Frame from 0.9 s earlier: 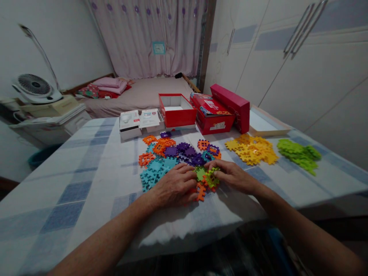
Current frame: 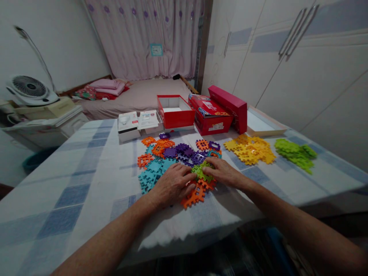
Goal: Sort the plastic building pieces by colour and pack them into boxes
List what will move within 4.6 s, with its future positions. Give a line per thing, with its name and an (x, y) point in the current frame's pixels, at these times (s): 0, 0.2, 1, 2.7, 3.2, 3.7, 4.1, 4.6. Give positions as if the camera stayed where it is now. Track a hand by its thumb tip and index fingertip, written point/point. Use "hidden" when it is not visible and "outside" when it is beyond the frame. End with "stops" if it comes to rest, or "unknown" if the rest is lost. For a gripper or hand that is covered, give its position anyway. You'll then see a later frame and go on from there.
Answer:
bunch of lime green building pieces: (203, 171) (202, 171) (195, 165) (257, 145) (319, 153) (310, 154) (323, 161) (323, 161)
small stack of teal building pieces: (170, 176) (170, 176) (170, 176) (170, 176) (170, 176) (170, 176) (178, 174) (175, 176)
left hand: (195, 185)/(198, 179) (195, 185)/(196, 177) (187, 174)/(192, 158) unknown
right hand: (205, 168)/(208, 172) (204, 168)/(207, 172) (198, 162)/(200, 163) (261, 144)/(267, 142) (325, 154)/(327, 151) (303, 152)/(308, 145) (256, 147)/(255, 137) (174, 175)/(176, 158)

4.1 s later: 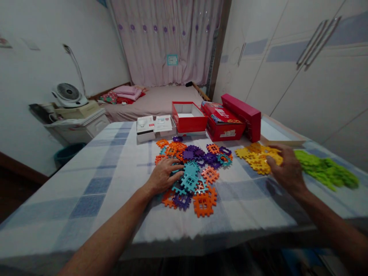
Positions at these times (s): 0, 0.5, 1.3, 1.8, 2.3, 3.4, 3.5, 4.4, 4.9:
small stack of teal building pieces: (190, 176) (186, 177) (188, 182) (186, 185) (191, 174) (183, 186) (183, 187) (227, 158) (299, 188)
left hand: (183, 172)/(185, 169) (164, 154)/(166, 158) stops
right hand: (269, 156)/(269, 146) (185, 176)/(188, 160) (193, 173)/(192, 171) (191, 183)/(186, 176) (195, 173)/(194, 169) (189, 188)/(184, 181) (189, 189)/(184, 181) (228, 155)/(225, 150) (302, 183)/(312, 176)

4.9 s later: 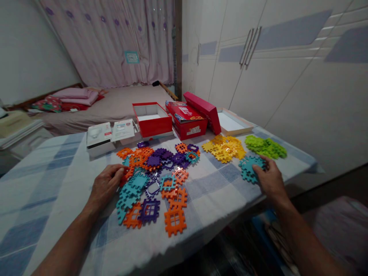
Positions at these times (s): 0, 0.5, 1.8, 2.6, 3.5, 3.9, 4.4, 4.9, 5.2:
small stack of teal building pieces: (251, 169) (246, 170) (241, 177) stops
large bunch of teal building pieces: (131, 193) (131, 193) (131, 193) (131, 193) (133, 195) (132, 194) (127, 199) (130, 201) (130, 201)
right hand: (253, 164)/(259, 156) (245, 158)/(246, 153) (191, 159)/(192, 148) (172, 172)/(170, 170) (141, 191)/(126, 183) (144, 188)/(130, 183) (137, 193)/(127, 190) (137, 200)/(121, 194) (136, 202)/(118, 196)

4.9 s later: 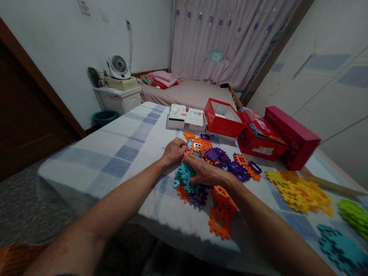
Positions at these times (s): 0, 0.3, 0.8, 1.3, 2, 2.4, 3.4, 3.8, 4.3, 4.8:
large bunch of teal building pieces: (186, 176) (185, 176) (191, 169) (185, 172) (191, 173) (308, 215) (312, 227) (332, 239) (328, 238) (328, 238)
right hand: (191, 179)/(182, 166) (189, 180)/(179, 166) (195, 171)/(190, 158) (185, 174)/(180, 165) (194, 175)/(192, 164) (303, 217)/(301, 204) (304, 228)/(303, 211) (351, 230)/(336, 215) (325, 218)/(321, 209) (298, 199)/(299, 201)

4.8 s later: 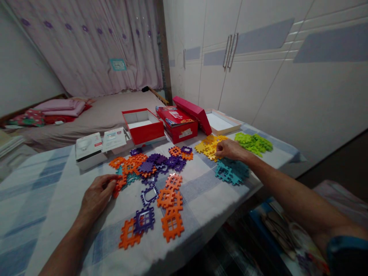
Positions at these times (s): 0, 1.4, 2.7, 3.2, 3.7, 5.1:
few teal building pieces: (131, 178) (131, 178) (127, 175) (128, 170) (138, 171) (157, 160)
orange open-frame building piece: (119, 186) (121, 187) hidden hidden hidden (104, 185)
left hand: (115, 181)/(118, 179) (116, 180)/(120, 178) (129, 181)/(130, 170) (128, 176)/(132, 177) (145, 191)/(142, 172) (149, 175)/(151, 171)
right hand: (217, 153)/(219, 153) (163, 169)/(159, 165) (165, 170)/(160, 171) (158, 177)/(152, 164) (156, 177)/(151, 167) (164, 164)/(163, 161)

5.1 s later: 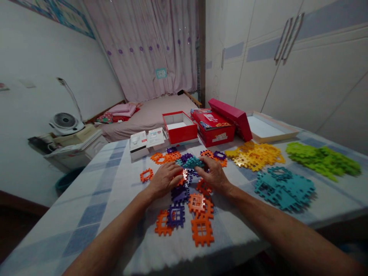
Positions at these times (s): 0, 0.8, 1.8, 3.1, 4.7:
few teal building pieces: (191, 163) (194, 162) (191, 168) (286, 172) (283, 175)
orange open-frame building piece: (147, 175) (147, 175) (147, 175) (147, 175) (159, 174)
left hand: (181, 175)/(184, 171) (175, 168)/(177, 167) (184, 169)/(186, 171) (179, 172)/(184, 175) (157, 161)/(161, 165)
right hand: (196, 167)/(196, 164) (198, 166)/(197, 163) (195, 171)/(191, 163) (298, 175)/(293, 168) (220, 164)/(216, 161)

